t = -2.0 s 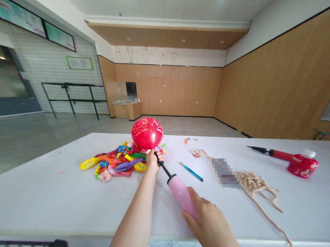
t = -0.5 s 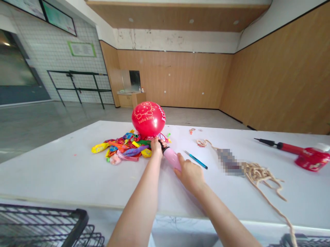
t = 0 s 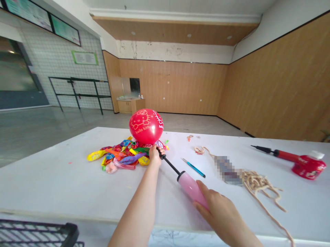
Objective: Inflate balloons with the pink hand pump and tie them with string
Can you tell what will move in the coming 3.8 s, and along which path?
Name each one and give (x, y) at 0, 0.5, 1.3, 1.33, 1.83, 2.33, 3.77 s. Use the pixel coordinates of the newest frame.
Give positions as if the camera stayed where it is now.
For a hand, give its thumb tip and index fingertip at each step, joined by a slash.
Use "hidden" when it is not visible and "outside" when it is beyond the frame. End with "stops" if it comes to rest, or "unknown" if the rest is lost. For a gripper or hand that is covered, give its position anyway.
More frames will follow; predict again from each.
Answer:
pink hand pump: (193, 190) (181, 179) (177, 175) (179, 176) (184, 181) (186, 186) (172, 170)
right hand: (200, 202)/(197, 183) (185, 193)/(187, 173) (180, 186)/(183, 168) (182, 189)/(185, 171) (188, 190)/(189, 175) (191, 200)/(192, 181) (174, 179)/(179, 175)

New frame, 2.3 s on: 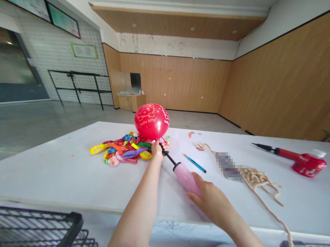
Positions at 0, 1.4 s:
pink hand pump: (187, 180) (173, 165)
right hand: (192, 192)/(193, 175) (175, 173)/(180, 169)

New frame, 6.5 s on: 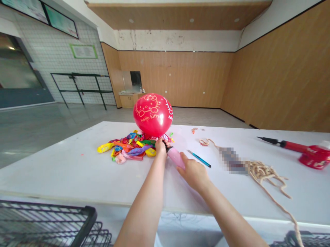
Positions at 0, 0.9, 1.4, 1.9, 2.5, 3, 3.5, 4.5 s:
red Hello Kitty balloon: (153, 115) (154, 116) (153, 115) (155, 116) (152, 116) (155, 115) (152, 115) (164, 118)
pink hand pump: (177, 159) (178, 160) (198, 181) (178, 161) (183, 163) (194, 178) (180, 160) (186, 171)
right hand: (180, 168)/(182, 154) (181, 169)/(184, 154) (202, 191)/(201, 173) (180, 170)/(184, 155) (186, 172)/(188, 158) (198, 189)/(197, 170) (182, 169)/(185, 156) (179, 157)/(174, 149)

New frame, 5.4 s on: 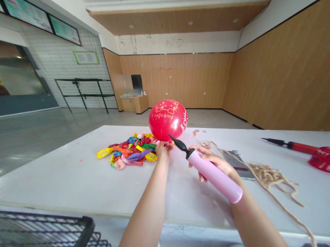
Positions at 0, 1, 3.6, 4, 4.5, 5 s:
red Hello Kitty balloon: hidden (177, 123) hidden (176, 122) (178, 124) (194, 122)
pink hand pump: (209, 172) (219, 163) stops
long beige string: (266, 189) (266, 189) (268, 189) (268, 194) (247, 187) (248, 185)
right hand: (200, 156)/(190, 148) (189, 149)/(184, 146) (242, 112)/(243, 116) (230, 101)/(231, 107) (194, 135)/(194, 138) (205, 134)/(205, 136)

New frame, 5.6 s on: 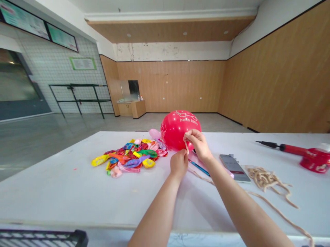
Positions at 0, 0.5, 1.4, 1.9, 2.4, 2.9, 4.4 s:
red Hello Kitty balloon: (180, 130) (183, 125) (181, 128) (186, 122) (178, 131) (179, 129) (175, 126)
long beige string: (250, 193) (256, 198) (240, 191) stops
left hand: (188, 154)/(189, 159) (187, 153)/(188, 154) (183, 149)/(183, 151) (184, 149)/(183, 150) (183, 146)/(184, 151) (181, 147)/(182, 151) (178, 149)/(177, 149)
right hand: (186, 135)/(187, 138) (169, 143)/(172, 146) (182, 154)/(181, 153) (184, 151)/(184, 151) (184, 150)/(185, 152) (184, 148)/(184, 152) (181, 152)/(181, 153)

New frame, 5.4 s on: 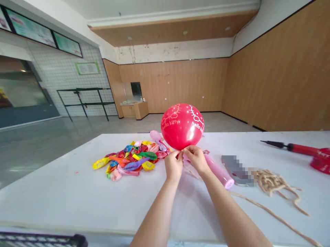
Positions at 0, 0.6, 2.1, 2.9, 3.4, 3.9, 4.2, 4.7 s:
red Hello Kitty balloon: (183, 127) (168, 130) (180, 125) (178, 121) (188, 123) (184, 130) (176, 129) (178, 127)
left hand: (183, 153)/(184, 157) (180, 150)/(180, 152) (178, 150)/(179, 149) (181, 148)/(182, 151) (182, 154)/(183, 156) (182, 148)/(183, 151) (180, 150)/(180, 150) (177, 147)/(177, 149)
right hand: (184, 149)/(183, 154) (185, 147)/(183, 153) (179, 157)/(178, 155) (183, 150)/(182, 153) (179, 153)/(177, 153) (182, 154)/(181, 157) (179, 153)/(178, 156) (183, 152)/(179, 154)

